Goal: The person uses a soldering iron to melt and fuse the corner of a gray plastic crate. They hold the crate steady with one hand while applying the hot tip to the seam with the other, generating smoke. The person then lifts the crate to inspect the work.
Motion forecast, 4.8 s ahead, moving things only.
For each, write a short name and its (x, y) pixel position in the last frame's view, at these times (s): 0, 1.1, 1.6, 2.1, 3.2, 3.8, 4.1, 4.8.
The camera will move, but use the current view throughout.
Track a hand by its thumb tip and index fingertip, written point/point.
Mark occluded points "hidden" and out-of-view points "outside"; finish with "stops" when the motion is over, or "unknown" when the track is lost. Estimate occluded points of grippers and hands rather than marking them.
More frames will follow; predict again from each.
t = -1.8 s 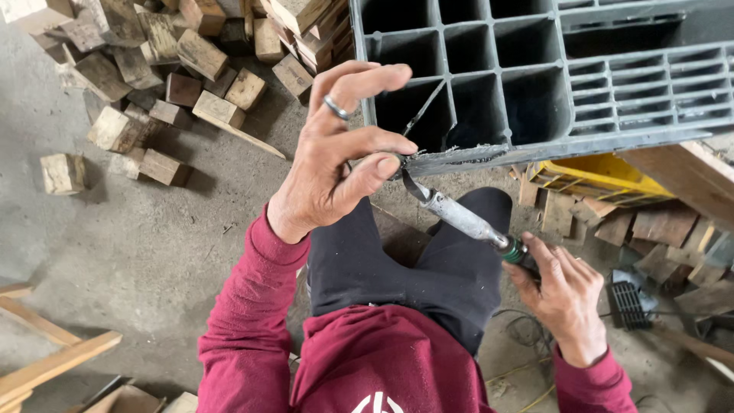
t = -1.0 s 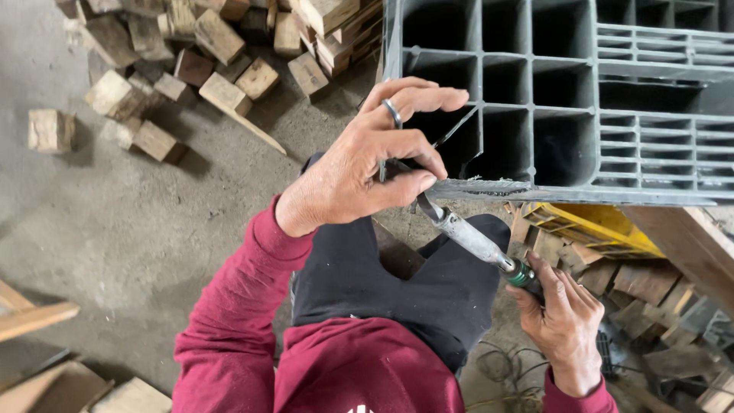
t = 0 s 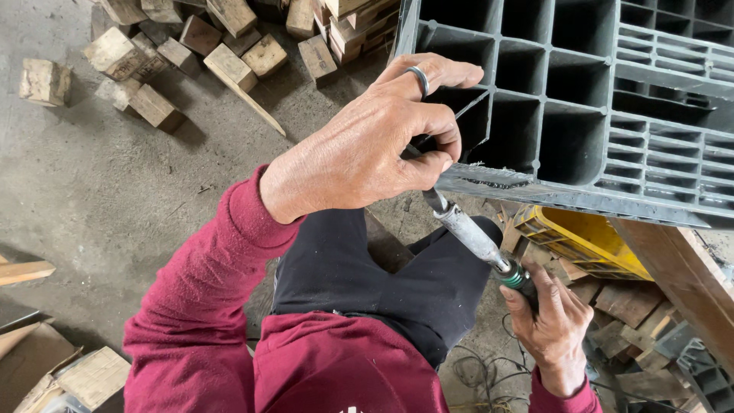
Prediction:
left hand: (439, 160)/(437, 159) (438, 169)/(445, 167) (432, 173)/(443, 168) (426, 170)/(441, 167) (432, 157)/(446, 160) (430, 154)/(442, 154) (426, 161)/(442, 158) (430, 167)/(436, 164)
right hand: (502, 283)/(531, 261) (489, 299)/(524, 270) (485, 297)/(521, 271) (491, 294)/(517, 276) (492, 295)/(526, 269) (485, 295)/(520, 268) (489, 293)/(522, 267) (501, 293)/(525, 274)

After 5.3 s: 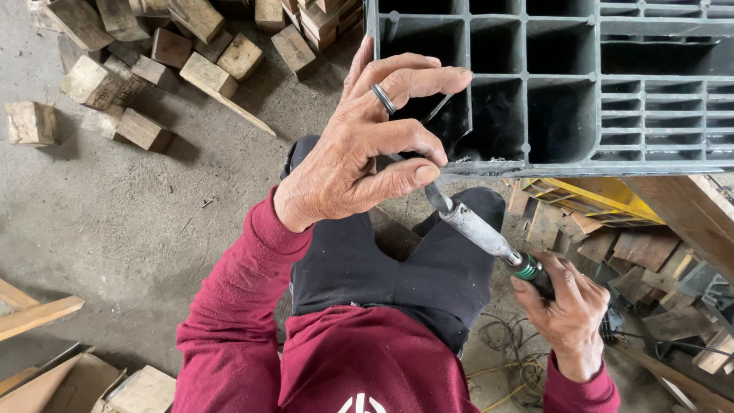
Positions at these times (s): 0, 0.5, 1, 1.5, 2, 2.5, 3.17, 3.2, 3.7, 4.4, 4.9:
left hand: (433, 183)/(434, 167) (418, 192)/(431, 165) (411, 190)/(427, 166) (406, 191)/(427, 166) (408, 193)/(429, 168) (423, 186)/(427, 166) (427, 201)/(430, 174) (428, 202)/(429, 175) (429, 200)/(428, 168) (431, 201)/(427, 168) (434, 204)/(429, 172)
right hand: (511, 275)/(537, 254) (507, 277)/(535, 249) (501, 279)/(532, 249) (498, 278)/(529, 247) (498, 277)/(529, 248) (506, 277)/(526, 258) (503, 279)/(530, 254) (502, 279)/(530, 253) (498, 278)/(526, 249) stops

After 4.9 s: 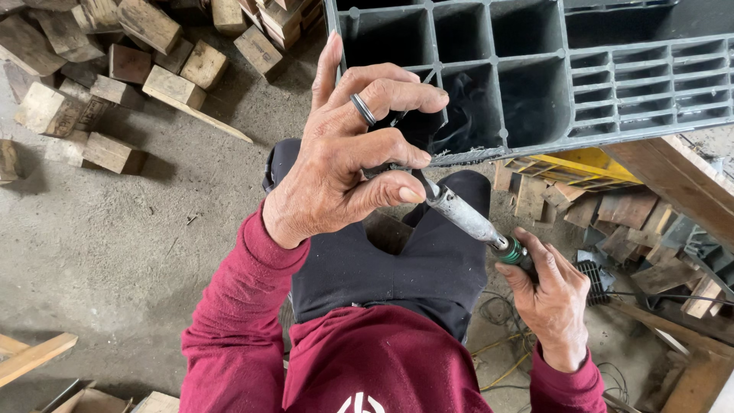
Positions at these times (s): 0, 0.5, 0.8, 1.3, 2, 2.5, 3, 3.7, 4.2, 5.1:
soldering iron with green and black handle: (476, 226) (477, 245) (487, 238) (478, 229) (471, 226) (465, 225) (464, 221) (466, 220) (466, 231) (426, 222)
left hand: (428, 205)/(419, 170) (373, 183)/(323, 116) (428, 172)/(336, 123) (394, 184)/(345, 138) (356, 178)/(343, 154) (363, 196)/(336, 172) (479, 268)/(490, 241) (482, 266)/(488, 254) (485, 278)/(490, 264) (439, 256)/(431, 245)
right hand: (495, 261)/(522, 230) (497, 283)/(517, 266) (497, 278)/(519, 258) (499, 266)/(513, 243) (486, 263)/(508, 239) (479, 260)/(497, 234) (484, 253)/(496, 230) (484, 254)/(496, 227) (485, 264)/(497, 241) (433, 256)/(429, 231)

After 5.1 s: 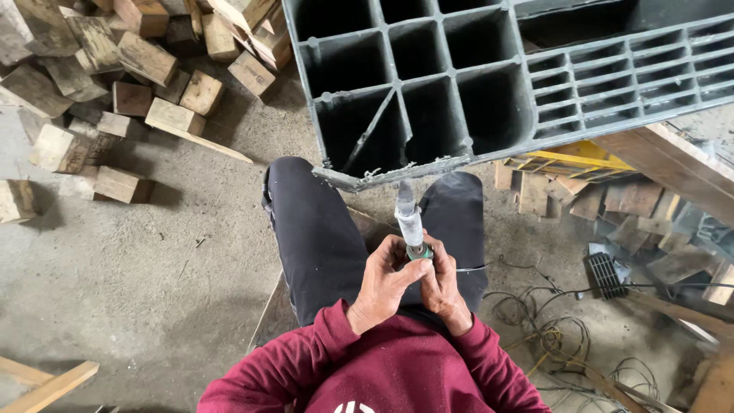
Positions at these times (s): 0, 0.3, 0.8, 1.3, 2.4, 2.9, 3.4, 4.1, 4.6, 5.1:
soldering iron with green and black handle: (412, 229) (409, 231) (415, 236) (415, 238) (408, 234) (408, 234) (420, 241) (443, 251) (458, 223) (466, 221)
left hand: (425, 263)/(418, 252) (419, 263)/(412, 252) (426, 270)/(420, 259) (428, 273)/(422, 261) (418, 266)/(411, 256) (417, 267)/(412, 256) (419, 281)/(409, 253) (456, 297)/(474, 254) (478, 263)/(492, 243) (489, 262)/(499, 246)
right hand: (421, 263)/(417, 237) (416, 264)/(411, 240) (424, 266)/(426, 243) (427, 268)/(428, 245) (415, 267)/(412, 242) (414, 268)/(411, 243) (428, 278)/(431, 252) (473, 295)/(442, 276) (497, 263)/(478, 246) (505, 260)/(497, 239)

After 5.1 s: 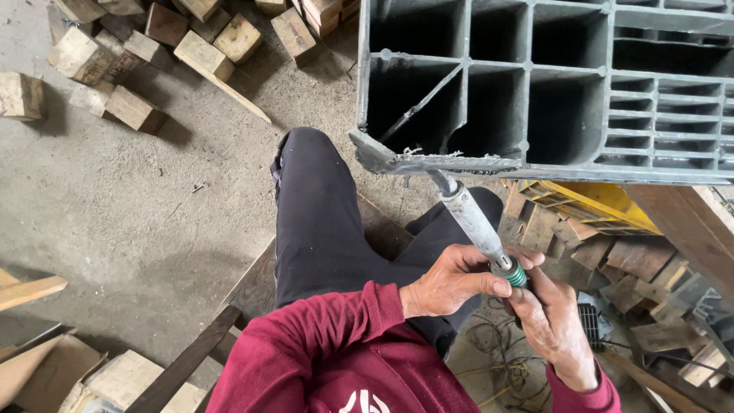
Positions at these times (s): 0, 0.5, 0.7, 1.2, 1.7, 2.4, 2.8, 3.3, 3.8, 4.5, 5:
soldering iron with green and black handle: (487, 242) (501, 247) (503, 247) (504, 247) (517, 251) (471, 241) (455, 241) (448, 243) (443, 244) (438, 244) (445, 248)
left hand: (503, 287)/(517, 275) (519, 296)/(542, 276) (521, 296)/(539, 280) (519, 296)/(540, 283) (531, 300)/(548, 289) (486, 283)/(504, 267) (467, 285)/(487, 253) (455, 289)/(477, 266) (446, 293)/(471, 271) (440, 291)/(467, 265) (442, 298)/(466, 271)
right hand: (516, 289)/(510, 268) (532, 295)/(534, 274) (534, 296)/(532, 278) (534, 298)/(533, 275) (548, 304)/(539, 280) (499, 290)/(490, 266) (474, 283)/(469, 257) (467, 285)/(466, 265) (459, 290)/(462, 265) (449, 292)/(448, 267) (453, 298)/(450, 268)

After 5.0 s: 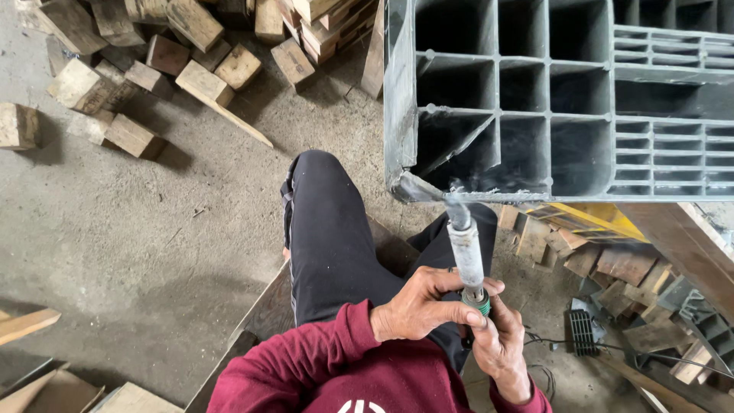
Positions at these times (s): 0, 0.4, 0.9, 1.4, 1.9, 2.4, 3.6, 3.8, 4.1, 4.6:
soldering iron with green and black handle: (470, 267) (470, 268) (471, 267) (462, 268) (461, 268) (464, 270) (479, 267) (487, 268) (500, 270) (501, 265)
left hand: (477, 318)/(496, 290) (481, 316)/(495, 286) (487, 317)/(495, 286) (476, 317)/(495, 291) (471, 314)/(490, 303) (470, 325)/(493, 297) (495, 317)/(516, 299) (504, 318)/(524, 303) (516, 322)/(539, 305) (520, 318)/(536, 299)
right hand: (480, 316)/(471, 286) (483, 316)/(472, 285) (488, 316)/(473, 286) (476, 315)/(473, 289) (472, 314)/(474, 294) (470, 320)/(469, 297) (501, 315)/(504, 288) (512, 318)/(517, 286) (526, 320)/(535, 292) (528, 314)/(526, 287)

